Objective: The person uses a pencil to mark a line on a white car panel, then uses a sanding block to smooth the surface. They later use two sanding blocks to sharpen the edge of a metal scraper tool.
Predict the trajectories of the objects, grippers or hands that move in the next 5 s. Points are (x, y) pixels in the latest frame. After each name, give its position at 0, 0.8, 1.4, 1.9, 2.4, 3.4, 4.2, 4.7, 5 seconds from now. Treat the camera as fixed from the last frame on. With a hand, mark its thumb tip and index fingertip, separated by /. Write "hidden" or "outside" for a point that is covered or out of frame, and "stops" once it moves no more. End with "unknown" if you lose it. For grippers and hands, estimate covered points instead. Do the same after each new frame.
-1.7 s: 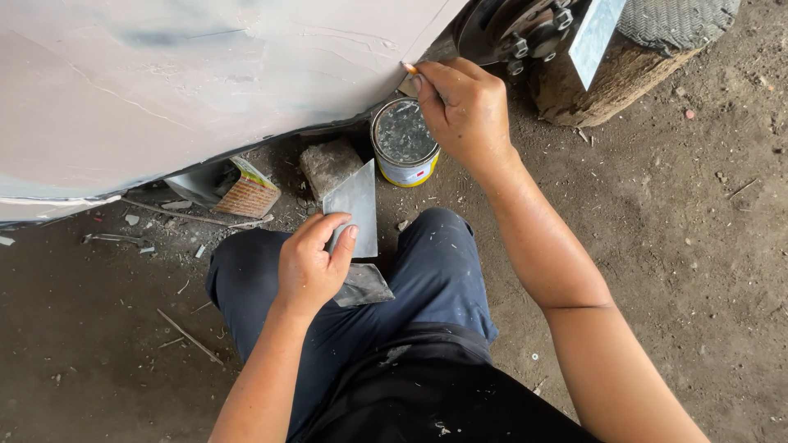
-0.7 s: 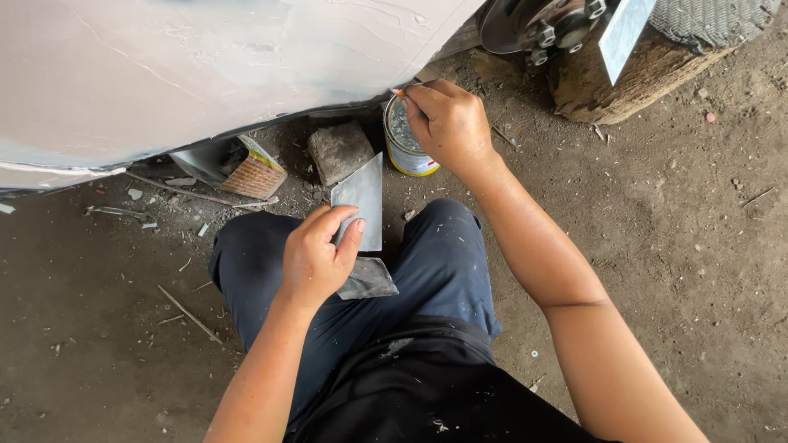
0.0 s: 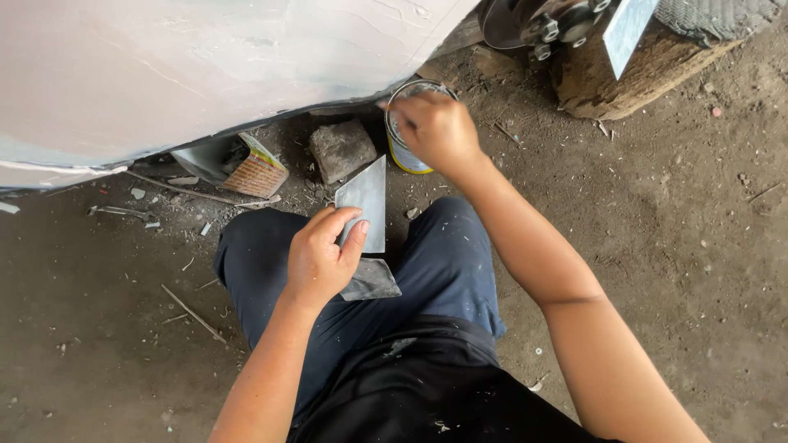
short orange pencil: (383, 106) (513, 214) hidden hidden hidden hidden hidden hidden hidden
pointed trapezoid metal scraper: (363, 201) (459, 202) hidden hidden hidden hidden hidden hidden hidden
squarish dark-stained metal scraper: (371, 281) (394, 355) hidden hidden hidden hidden hidden hidden hidden
left hand: (365, 223)/(358, 213) (443, 226)/(437, 205) unknown
right hand: (398, 106)/(398, 100) (518, 223)/(519, 218) unknown

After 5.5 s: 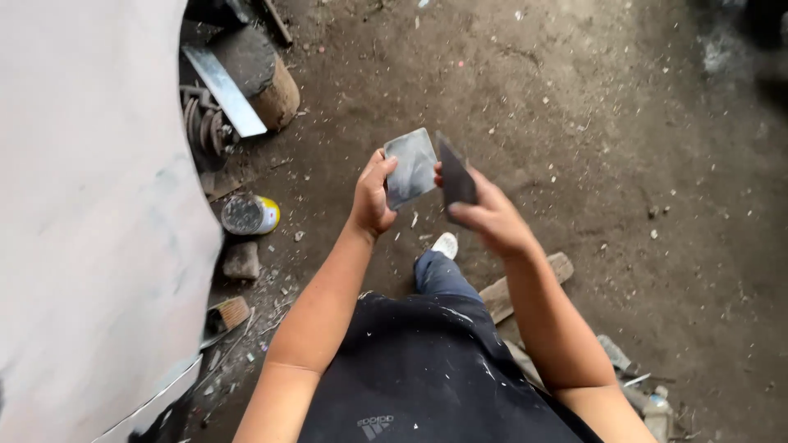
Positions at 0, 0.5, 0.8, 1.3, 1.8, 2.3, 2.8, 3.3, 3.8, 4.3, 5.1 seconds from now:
pointed trapezoid metal scraper: (454, 178) (523, 37) outside outside outside outside outside outside outside outside outside
squarish dark-stained metal scraper: (410, 167) (504, 20) (503, 0) outside outside outside outside (601, 30) (609, 5) (521, 39) outside
left hand: (392, 159)/(401, 150) (488, 24)/(510, 28) outside outside outside outside (598, 8)/(578, 12) (599, 28)/(583, 46) (606, 21)/(601, 32) (534, 42)/(519, 46) outside
right hand: (454, 208)/(441, 166) (518, 56)/(514, 26) outside outside outside outside outside outside outside outside outside

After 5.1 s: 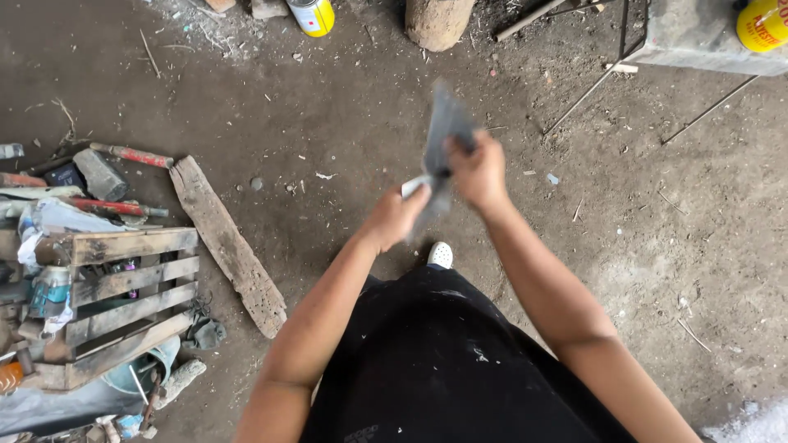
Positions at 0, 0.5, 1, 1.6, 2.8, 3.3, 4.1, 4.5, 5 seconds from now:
pointed trapezoid metal scraper: (447, 129) (442, 158) (421, 224) (472, 212) (470, 171) (450, 169) (359, 170) (301, 157) (346, 170)
squarish dark-stained metal scraper: (421, 197) (383, 180) (397, 193) (462, 170) (483, 134) (473, 131) (377, 164) (339, 209) (328, 235)
left hand: (417, 175)/(428, 176) (384, 174)/(389, 165) (366, 173)/(374, 173) (379, 172)/(378, 175) (423, 143)/(425, 125) (416, 197)/(428, 123) (350, 181)/(352, 133) (329, 173)/(316, 142) (355, 194)/(343, 160)
right hand: (448, 145)/(450, 140) (445, 168)/(452, 133) (419, 198)/(426, 198) (481, 166)/(477, 173) (495, 164)/(488, 175) (496, 166)/(482, 157) (370, 185)/(363, 181) (335, 214)/(326, 191) (354, 215)/(313, 212)

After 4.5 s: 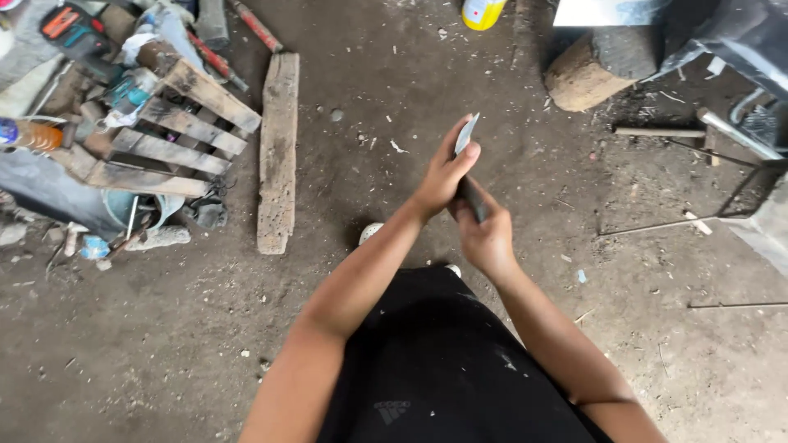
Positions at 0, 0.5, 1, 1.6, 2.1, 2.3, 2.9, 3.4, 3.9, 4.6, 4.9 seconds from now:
pointed trapezoid metal scraper: (467, 133) (489, 168) (488, 158) (510, 204) (487, 148) (506, 165) (492, 151) (489, 199) (499, 204) (486, 156) (505, 194)
squarish dark-stained metal scraper: (472, 197) (462, 213) (466, 209) (566, 167) (508, 201) (534, 169) (471, 200) (606, 148) (561, 189) (508, 215) (513, 230)
left hand: (485, 162)/(482, 129) (483, 192)/(492, 158) (477, 187)/(492, 144) (490, 188)/(498, 178) (503, 153)/(498, 135) (520, 175)/(515, 134) (481, 174)/(492, 143) (484, 212)/(506, 186) (495, 208)/(516, 183) (481, 175)/(493, 154) (492, 181)/(487, 186)
right hand: (466, 198)/(471, 175) (490, 211)/(470, 187) (495, 197)/(486, 165) (556, 197)/(553, 170) (507, 199)/(499, 180) (522, 180)/(509, 164) (485, 215)/(479, 174) (611, 155)/(661, 134) (567, 202)/(577, 175) (528, 202)/(527, 191) (519, 208)/(514, 189)

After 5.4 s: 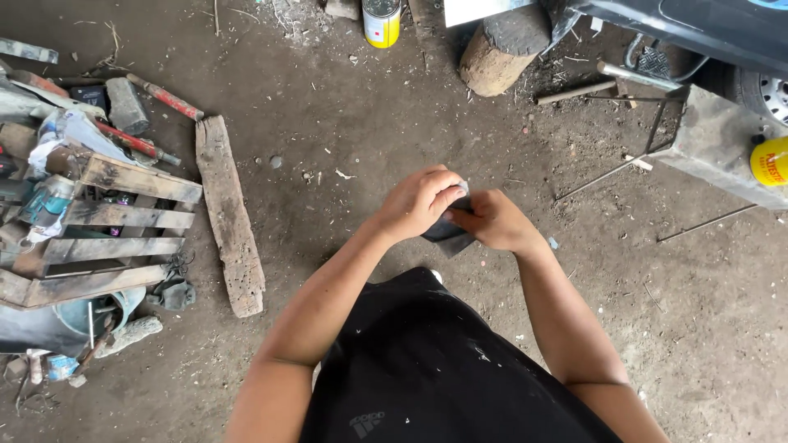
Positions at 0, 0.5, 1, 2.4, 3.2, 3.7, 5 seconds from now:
pointed trapezoid metal scraper: (448, 219) (506, 163) (470, 112) outside outside outside outside
squarish dark-stained metal scraper: (456, 244) (480, 206) (421, 96) outside outside outside outside
left hand: (460, 188)/(458, 184) (403, 186)/(398, 191) (469, 182)/(472, 149) outside outside outside outside
right hand: (448, 216)/(446, 212) (504, 184)/(500, 187) (492, 133)/(466, 126) outside outside outside outside

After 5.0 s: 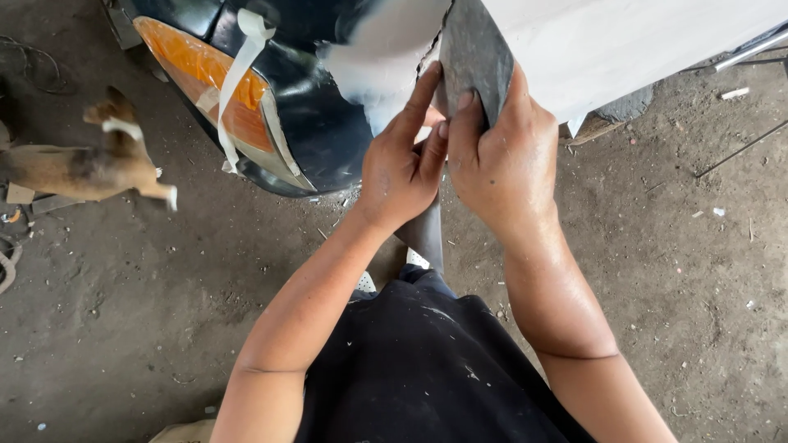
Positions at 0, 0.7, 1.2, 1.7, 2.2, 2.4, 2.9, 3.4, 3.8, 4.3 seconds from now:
pointed trapezoid metal scraper: (424, 236) (417, 243) (412, 251) (408, 241) (430, 234) (434, 222) (428, 220) (423, 224) (417, 227) (415, 222)
squarish dark-stained metal scraper: (475, 59) (478, 65) (468, 72) (492, 108) (525, 62) (541, 38) (522, 21) (523, 20) (514, 39) (489, 55)
left hand: (448, 127)/(429, 66) (441, 142)/(420, 83) (436, 155)/(416, 96) (419, 148)/(420, 104) (451, 145)/(442, 79) (461, 122)/(455, 43) (457, 101)/(450, 32) (461, 107)/(446, 34) (434, 113)/(432, 58) (415, 126)/(417, 73)
right hand: (471, 95)/(486, 62) (468, 92)/(480, 78) (461, 95)/(472, 81) (490, 143)/(495, 126) (513, 84)/(527, 58) (539, 60)/(550, 29) (518, 31)/(532, 7) (520, 37)/outside (507, 58)/(519, 25) (489, 74)/(499, 53)

